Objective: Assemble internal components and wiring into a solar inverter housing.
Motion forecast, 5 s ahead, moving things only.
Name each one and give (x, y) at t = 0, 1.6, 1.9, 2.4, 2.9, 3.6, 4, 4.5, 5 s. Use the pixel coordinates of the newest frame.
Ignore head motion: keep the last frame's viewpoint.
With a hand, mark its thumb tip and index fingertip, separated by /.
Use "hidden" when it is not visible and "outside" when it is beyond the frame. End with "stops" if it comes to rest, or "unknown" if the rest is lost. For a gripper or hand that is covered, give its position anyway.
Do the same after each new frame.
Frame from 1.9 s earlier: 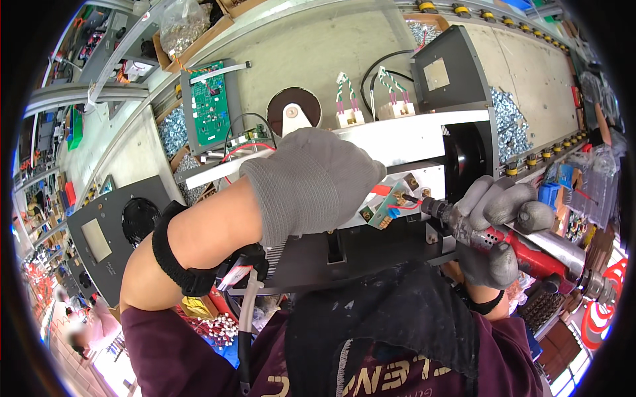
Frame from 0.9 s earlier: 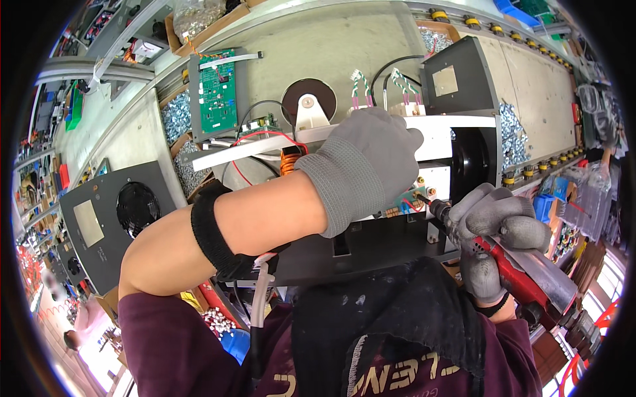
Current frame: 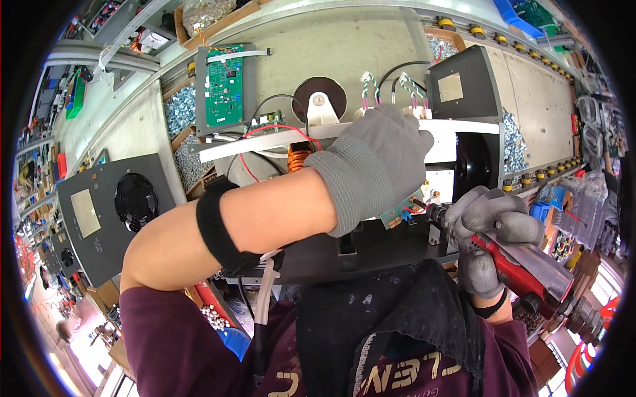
red pneumatic screwdriver: (512, 264) (486, 299) (488, 299) (495, 294) (502, 289) (495, 295) (480, 306) (499, 260) (500, 263)
small circuit board with blue capacitors: (399, 211) (396, 222) stops
left hand: (395, 168)/(399, 153) (377, 177)/(374, 172) (376, 180)/(373, 173) (383, 183)/(377, 177) (387, 183)/(379, 174) (378, 185)/(373, 175) (371, 176)/(378, 169) (373, 174)/(381, 168) (376, 174)/(383, 165)
right hand: (468, 267)/(506, 227) (441, 289)/(471, 277) (445, 286)/(471, 276) (447, 284)/(482, 270) (455, 285)/(489, 269) (446, 288)/(482, 272) (455, 299)/(486, 281) (515, 263)/(528, 230) (513, 264)/(527, 231)

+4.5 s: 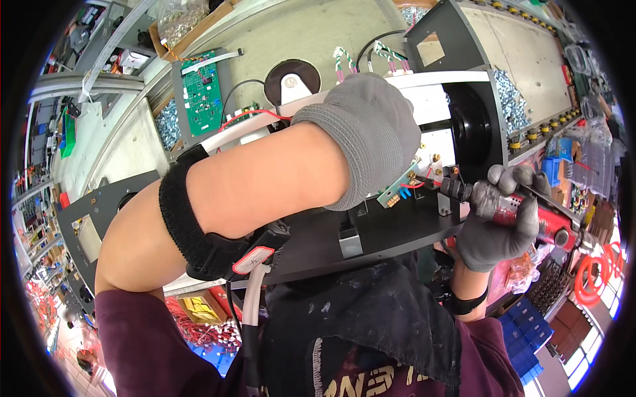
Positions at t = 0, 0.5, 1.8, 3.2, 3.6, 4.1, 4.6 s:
red pneumatic screwdriver: (519, 213) (521, 216) (515, 256) (546, 233) (545, 231) (540, 229) (537, 211)
small circuit board with blue capacitors: (396, 190) (399, 191) (404, 191) (412, 173) (414, 167) stops
left hand: (362, 143)/(370, 135) (365, 142)/(371, 131) (358, 149)/(363, 140) (411, 153)/(398, 141) (400, 154)/(406, 141) (398, 160)/(408, 143) (358, 120)/(359, 110)
right hand: (537, 213)/(544, 173) (535, 215)/(543, 174) (511, 266)/(546, 225) (538, 239)/(561, 191) (530, 235)/(548, 174) (514, 223)/(532, 171) (522, 202)/(542, 155)

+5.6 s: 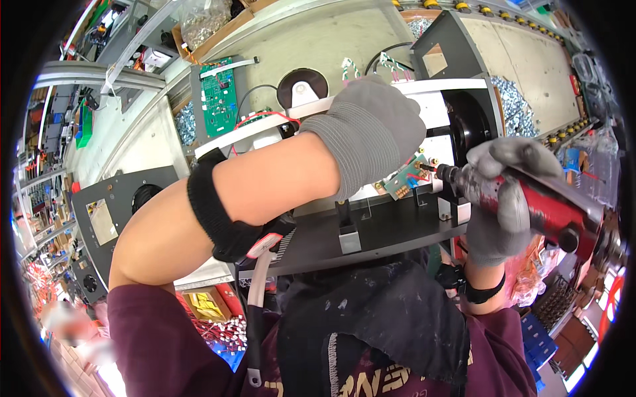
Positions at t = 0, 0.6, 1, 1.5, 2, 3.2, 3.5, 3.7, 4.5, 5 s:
red pneumatic screwdriver: (532, 206) (545, 213) (568, 317) (536, 346) (580, 229) (510, 221) (492, 197) (495, 200) (510, 180) (526, 173)
open metal inverter housing: (358, 179) (358, 179) (358, 179) (358, 179) (358, 179) (358, 179) (346, 176) (348, 170) (363, 162) (382, 157)
white sleeved cable with ring lug: (258, 283) (258, 283) (258, 283) (258, 283) (222, 196) (371, 162) (391, 151) (406, 144) stops
brass screw: hidden hidden (357, 141) (303, 196) (427, 141) hidden hidden hidden hidden hidden
left hand: (382, 142)/(384, 132) (393, 120)/(409, 113) (362, 106)/(382, 112) (289, 136)/(326, 108) (210, 153)/(210, 118) (364, 153)/(366, 150) (372, 146)/(370, 143) (383, 128)/(402, 102) (391, 129)/(414, 104) (412, 115)/(435, 99)
right hand: (513, 200)/(535, 145) (508, 204)/(538, 127) unknown

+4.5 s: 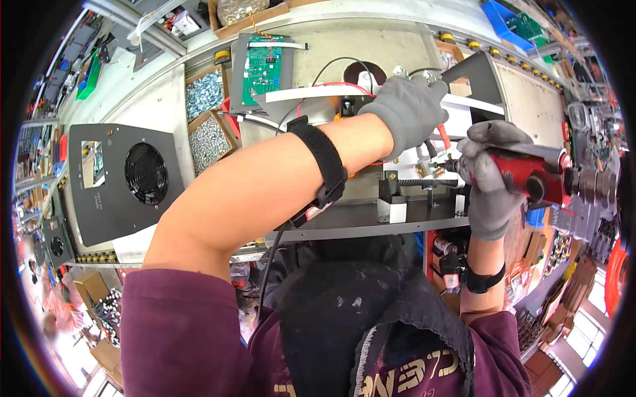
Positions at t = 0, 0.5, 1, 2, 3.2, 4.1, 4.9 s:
red pneumatic screwdriver: (522, 172) (532, 168) (528, 183) (556, 166) (540, 173) (536, 173) (534, 164)
open metal inverter housing: (383, 161) (401, 158) (393, 163) (392, 160) (389, 156) stops
left hand: (416, 134)/(438, 117) (434, 126)/(454, 117) (436, 117)/(443, 90) (422, 105)/(418, 91) (208, 97)/(201, 96) (270, 121)/(270, 119) (246, 116)/(246, 110)
right hand: (476, 157)/(492, 132) (496, 149)/(506, 137) (479, 162)/(497, 153) (524, 144)/(530, 115) (515, 157)/(529, 136) (509, 153)/(521, 148) (522, 153)/(528, 135)

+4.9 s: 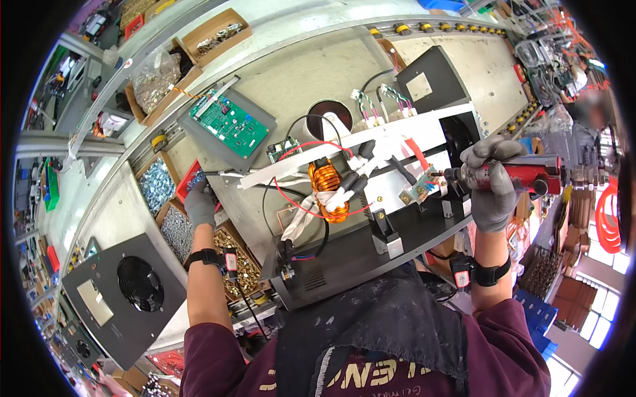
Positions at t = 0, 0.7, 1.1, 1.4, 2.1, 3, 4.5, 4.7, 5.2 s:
red pneumatic screwdriver: (512, 176) (560, 326) (539, 361) (520, 382) outside (514, 280) (530, 284) (560, 283) (578, 187)
left hand: (207, 187)/(204, 179) (326, 275)/(345, 267) (361, 305)/(389, 286) (343, 307)/(378, 293) (321, 312)/(359, 301) (298, 359)/(318, 341) (219, 368)/(216, 365) (192, 370)/(191, 368) (441, 146)/(425, 150)
right hand: (498, 171)/(500, 142) (553, 333)/(581, 302) (523, 369)/(539, 354) (501, 386)/(517, 381) outside (550, 298)/(538, 251) (552, 299)/(553, 247) (567, 294)/(586, 254) (576, 192)/(581, 158)

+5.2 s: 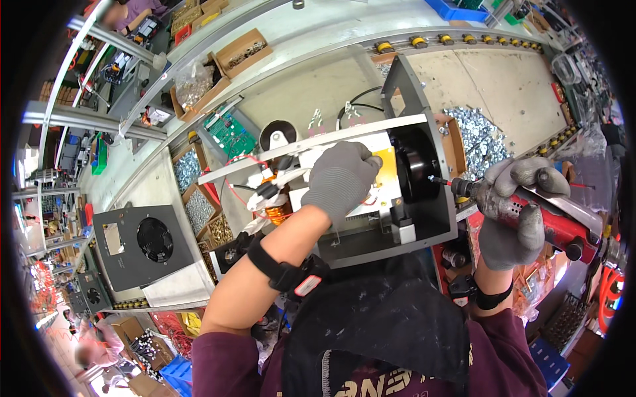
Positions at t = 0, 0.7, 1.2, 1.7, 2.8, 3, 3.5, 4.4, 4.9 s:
red pneumatic screwdriver: (537, 216) (459, 110) (440, 115) (479, 127) (487, 156) (489, 152) (462, 156) (440, 150) (462, 168)
left hand: (373, 161)/(363, 165) (377, 180)/(367, 148) (380, 178)/(371, 156) (367, 165)/(367, 148) (378, 151)/(384, 167) (383, 153)/(383, 168) (337, 151)/(341, 154) (341, 151)/(348, 151) (357, 139)/(371, 168)
right hand: (530, 224)/(549, 168) (413, 113)/(416, 85) (393, 118)/(395, 93) (435, 130)/(438, 81) (484, 161)/(480, 90) (491, 164)/(485, 90) (429, 166)/(438, 119) (401, 159)/(399, 126) (454, 170)/(449, 98)

